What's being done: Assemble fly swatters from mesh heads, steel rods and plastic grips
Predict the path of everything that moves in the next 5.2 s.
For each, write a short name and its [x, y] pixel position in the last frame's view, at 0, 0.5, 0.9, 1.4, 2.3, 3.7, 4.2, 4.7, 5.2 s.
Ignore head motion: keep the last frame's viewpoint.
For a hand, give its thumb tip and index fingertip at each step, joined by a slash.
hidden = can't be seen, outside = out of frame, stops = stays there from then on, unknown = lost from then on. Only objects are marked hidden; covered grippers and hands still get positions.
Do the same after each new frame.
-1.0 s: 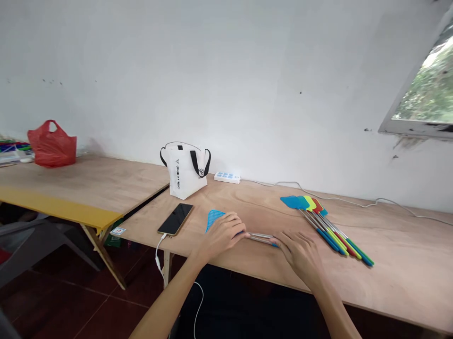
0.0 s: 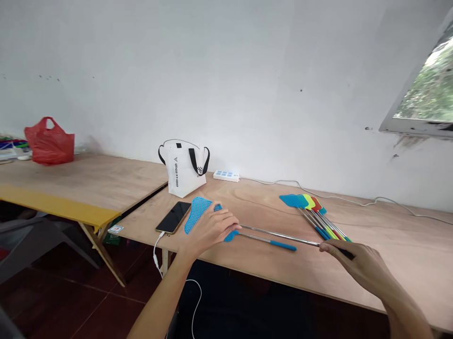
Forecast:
blue telescopic fly swatter: [273, 234] [259, 233] [256, 240] [253, 243] [264, 232] [271, 229] [276, 230] [273, 231] [262, 240]
left hand: [239, 224]/[236, 227] [250, 230]/[247, 233] [256, 240]/[248, 241] [256, 243]/[247, 244] [233, 224]/[223, 231] [229, 220]/[217, 224] [232, 222]/[221, 225] [235, 225]/[229, 227] [264, 241]/[255, 239]
right hand: [322, 246]/[322, 250] [283, 238]/[283, 242] [265, 244]/[263, 245] [262, 247]/[258, 250] [311, 239]/[311, 247] [322, 236]/[327, 246] [334, 221]/[339, 245] [326, 221]/[328, 248] [272, 231]/[271, 245]

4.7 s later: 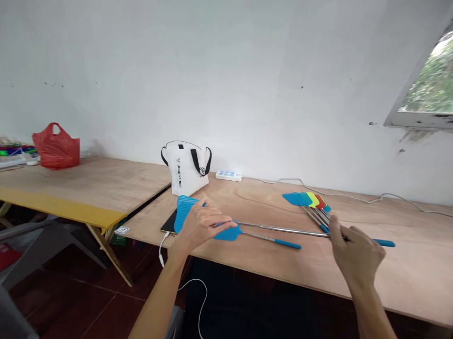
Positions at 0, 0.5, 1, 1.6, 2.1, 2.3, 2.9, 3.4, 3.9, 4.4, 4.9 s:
blue telescopic fly swatter: [277, 229] [268, 238] [266, 235] [254, 225] [258, 226] stops
blue telescopic fly swatter: [257, 236] [257, 236] [257, 236] [257, 236] [254, 237] [257, 239] [264, 230] [269, 224] [266, 233] [258, 238] [261, 238]
left hand: [239, 223]/[233, 225] [268, 240]/[259, 238] [266, 237]/[257, 238] [243, 227]/[244, 220] [242, 236]/[244, 230] [250, 239]/[248, 235] [242, 225]/[238, 229] [235, 221]/[227, 222] [252, 230]/[249, 231] [256, 238]/[249, 237] [259, 241]/[248, 240]
right hand: [331, 218]/[334, 245] [276, 229]/[275, 243] [272, 230]/[272, 241] [278, 232]/[276, 232] [267, 239]/[267, 242] [270, 239]/[269, 242] [286, 236]/[283, 234] [313, 232]/[319, 234] [290, 237]/[298, 246] [269, 241]/[277, 249] [272, 244]/[275, 246]

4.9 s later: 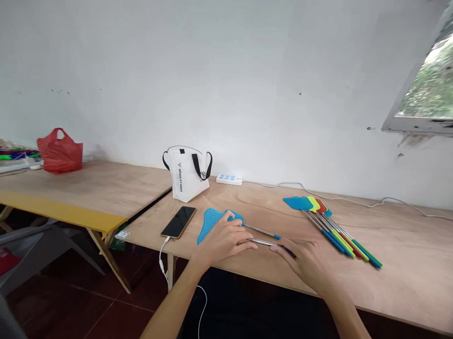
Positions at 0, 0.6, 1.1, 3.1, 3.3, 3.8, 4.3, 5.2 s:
blue telescopic fly swatter: [261, 243] [274, 231] [274, 231] [261, 245] [261, 245] [262, 235] [269, 235] [270, 248]
left hand: [259, 246]/[248, 244] [234, 227]/[231, 229] [234, 227]/[228, 229] [256, 247]/[249, 248] [256, 247]/[249, 248] [236, 231]/[233, 235] [232, 230]/[230, 236] [257, 246]/[246, 250]
right hand: [273, 248]/[275, 251] [325, 239]/[325, 239] [325, 240]/[325, 239] unknown

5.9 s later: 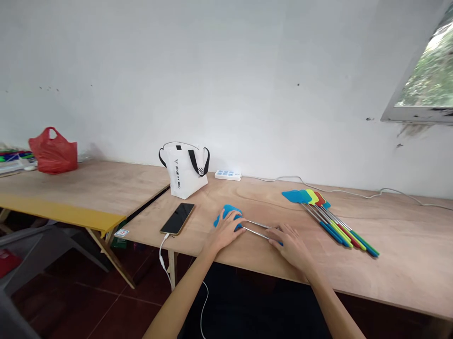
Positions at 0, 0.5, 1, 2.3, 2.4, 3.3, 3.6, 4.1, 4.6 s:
left hand: [246, 230]/[248, 224] [244, 229]/[246, 226] [244, 227]/[244, 224] [243, 227]/[244, 224] [241, 227]/[243, 223] [218, 217]/[220, 213] [219, 217]/[219, 213] [220, 216]/[219, 212] [223, 212]/[221, 200]
right hand: [270, 240]/[265, 234] [279, 239]/[269, 233] [280, 237]/[272, 229] [280, 237]/[272, 229] [280, 237]/[272, 229] [289, 234]/[287, 224] [288, 236]/[287, 226] stops

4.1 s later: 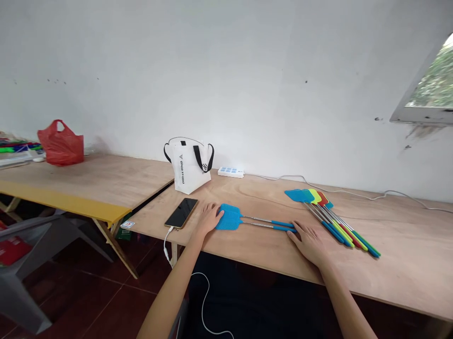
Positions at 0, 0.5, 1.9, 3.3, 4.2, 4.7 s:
blue telescopic fly swatter: [256, 219] [259, 216] [258, 217] [309, 211] [316, 211] [314, 212]
blue telescopic fly swatter: [255, 225] [256, 223] [256, 223] [305, 213] [312, 213] [310, 214]
left hand: [222, 211]/[221, 207] [225, 207]/[223, 195] [226, 203]/[223, 196] [229, 216]/[230, 213] stops
right hand: [290, 232]/[290, 223] [292, 231]/[290, 224] [288, 233]/[287, 229] [321, 232]/[316, 225] [329, 232]/[325, 224] [329, 233]/[324, 225]

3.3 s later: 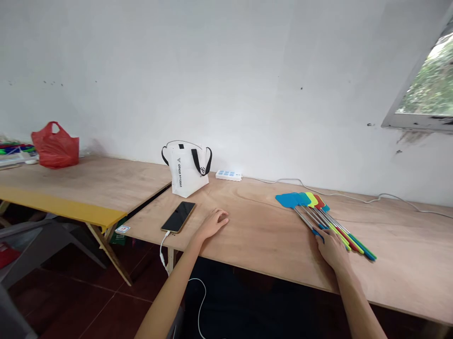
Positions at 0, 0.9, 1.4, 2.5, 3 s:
right hand: [318, 235]/[313, 228] [327, 235]/[322, 227] [326, 236]/[322, 228] [323, 235]/[337, 231] [326, 237]/[338, 232]

